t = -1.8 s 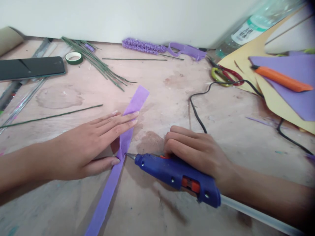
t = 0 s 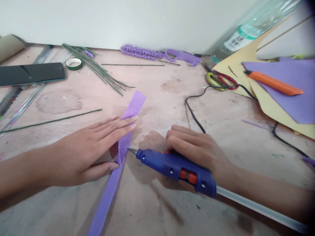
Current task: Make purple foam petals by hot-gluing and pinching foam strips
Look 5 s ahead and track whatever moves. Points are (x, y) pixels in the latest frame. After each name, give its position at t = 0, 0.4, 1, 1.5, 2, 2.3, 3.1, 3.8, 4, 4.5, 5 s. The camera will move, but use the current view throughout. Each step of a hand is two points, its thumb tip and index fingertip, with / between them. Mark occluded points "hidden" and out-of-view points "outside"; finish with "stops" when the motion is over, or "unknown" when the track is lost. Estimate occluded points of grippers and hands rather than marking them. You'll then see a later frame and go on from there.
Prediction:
long purple foam strip: (119, 164) (120, 163) (120, 163) (120, 163) (125, 159) (131, 162) (150, 142) (152, 147) (150, 146) (148, 150) (150, 159)
blue hot glue gun: (174, 168) (174, 165) (173, 163) (171, 137) (182, 90) (192, 95) stops
left hand: (120, 163)/(138, 129) (119, 163)/(138, 129) (119, 162)/(139, 128) (119, 164)/(135, 124) (123, 146)/(115, 113) (119, 139)/(109, 117) (118, 151)/(109, 147) (130, 155)/(126, 146) (127, 149)/(130, 147) (126, 148)/(130, 151) (125, 157)/(134, 158)
right hand: (164, 161)/(174, 160) (163, 162)/(172, 157) (165, 161)/(174, 156) (177, 128)/(171, 130) (187, 106)/(181, 103) (125, 171)/(128, 152) (156, 140)/(156, 146) (155, 151)/(159, 151) (156, 150)/(158, 150) (157, 150)/(157, 151) (165, 155)/(166, 163)

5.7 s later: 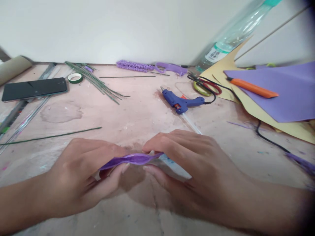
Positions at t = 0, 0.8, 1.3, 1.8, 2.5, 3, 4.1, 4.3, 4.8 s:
long purple foam strip: (139, 159) (142, 163) (142, 166) (141, 172) (142, 176) (142, 167) (141, 178) (142, 177) (138, 179)
left hand: (123, 161)/(128, 166) (128, 161)/(136, 164) (131, 171)/(129, 172) (131, 178)/(131, 177) (130, 180)/(136, 178) (132, 170)/(130, 173) (141, 185)/(129, 189) (137, 178)/(129, 188) (140, 181)/(133, 186)
right hand: (150, 161)/(146, 159) (156, 160)/(158, 165) (153, 173)/(152, 159) (158, 168)/(155, 174) (154, 172)/(153, 178) (152, 166)/(153, 168) (158, 172)/(153, 186) (154, 180)/(152, 185) (151, 174)/(150, 181)

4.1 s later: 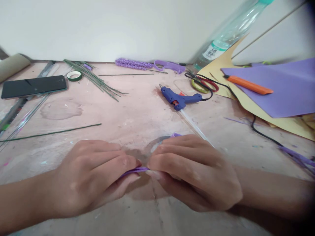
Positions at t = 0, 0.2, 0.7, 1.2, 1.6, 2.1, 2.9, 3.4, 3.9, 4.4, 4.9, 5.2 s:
long purple foam strip: (141, 170) (141, 169) (138, 170) (141, 155) (141, 144) (122, 142) (101, 174) (123, 146) (120, 153) (118, 154) (116, 164) (118, 163)
blue hot glue gun: (176, 99) (176, 99) (176, 99) (176, 99) (176, 99) (176, 99) (179, 97) (178, 99) (207, 132) (170, 148) (168, 154) (169, 150)
left hand: (141, 175)/(129, 180) (137, 170)/(129, 179) (140, 171)/(133, 177) (128, 154)/(130, 156) (119, 139)/(119, 145) (105, 103)/(104, 108) (112, 175)/(136, 159) (121, 148)/(138, 138) (119, 156)/(134, 133) (118, 158)/(134, 132) (121, 145)/(134, 134) (120, 145)/(135, 135)
right hand: (157, 164)/(153, 176) (153, 171)/(151, 175) (151, 165)/(149, 172) (150, 151)/(151, 158) (153, 143)/(162, 155) (146, 190)/(147, 198) (185, 100)/(185, 105) (187, 103)/(176, 97) (184, 136)/(182, 134) (168, 158)/(163, 149) (158, 150)/(163, 150) (162, 155)/(163, 148)

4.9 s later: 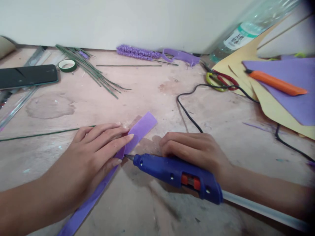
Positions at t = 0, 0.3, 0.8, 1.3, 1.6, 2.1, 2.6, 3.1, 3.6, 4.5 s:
blue hot glue gun: (175, 174) (179, 172) (175, 178) (173, 178) (172, 178) (173, 177) (175, 176) (175, 174) (176, 170) (178, 165)
right hand: (162, 163)/(167, 162) (166, 172)/(167, 159) (164, 162)/(168, 165) (163, 161)/(167, 166) (163, 161)/(169, 167) (163, 163)/(170, 168) (164, 162)/(173, 166) (164, 162)/(173, 165) (163, 165)/(174, 163) (170, 164)/(174, 159)

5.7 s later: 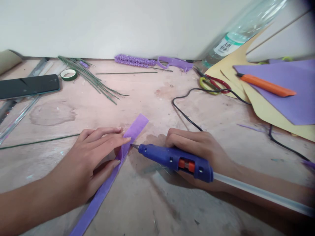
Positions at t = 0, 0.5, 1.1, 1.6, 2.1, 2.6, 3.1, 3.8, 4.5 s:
long purple foam strip: (112, 176) (113, 176) (113, 176) (103, 185) (100, 185) (94, 187) (133, 128) (149, 142) (152, 138)
blue hot glue gun: (175, 159) (175, 156) (175, 154) (184, 102) (178, 102) stops
black smartphone: (28, 87) (28, 87) (28, 87) (28, 87) (28, 87) (28, 87) (28, 87) (28, 87) (35, 86)
left hand: (113, 154)/(131, 143) (114, 155)/(132, 142) (114, 155)/(132, 141) (107, 147)/(128, 142) (104, 132)/(98, 136) (96, 122)/(89, 129) (89, 134)/(88, 137) (122, 166)/(116, 153) (48, 91)/(41, 77)
right hand: (172, 160)/(172, 156) (174, 157)/(173, 153) (172, 154)/(176, 154) (185, 106)/(184, 100) (123, 185)/(148, 175) (90, 170)/(107, 168) (145, 134)/(144, 129) (146, 152)/(148, 144) (152, 139)/(147, 139)

